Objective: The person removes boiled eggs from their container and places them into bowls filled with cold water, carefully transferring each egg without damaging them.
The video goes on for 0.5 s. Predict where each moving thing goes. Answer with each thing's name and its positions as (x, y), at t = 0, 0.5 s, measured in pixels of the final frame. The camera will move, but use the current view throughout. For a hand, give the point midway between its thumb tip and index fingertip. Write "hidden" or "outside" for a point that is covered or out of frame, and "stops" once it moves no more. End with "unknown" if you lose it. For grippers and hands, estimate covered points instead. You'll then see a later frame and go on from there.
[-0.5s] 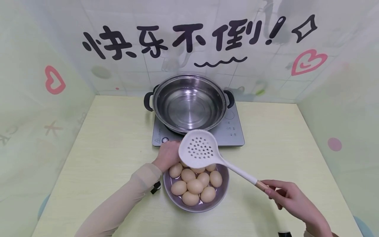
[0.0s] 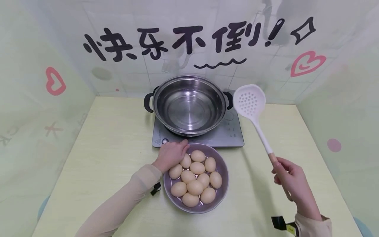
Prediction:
right hand: (266, 159) (259, 146)

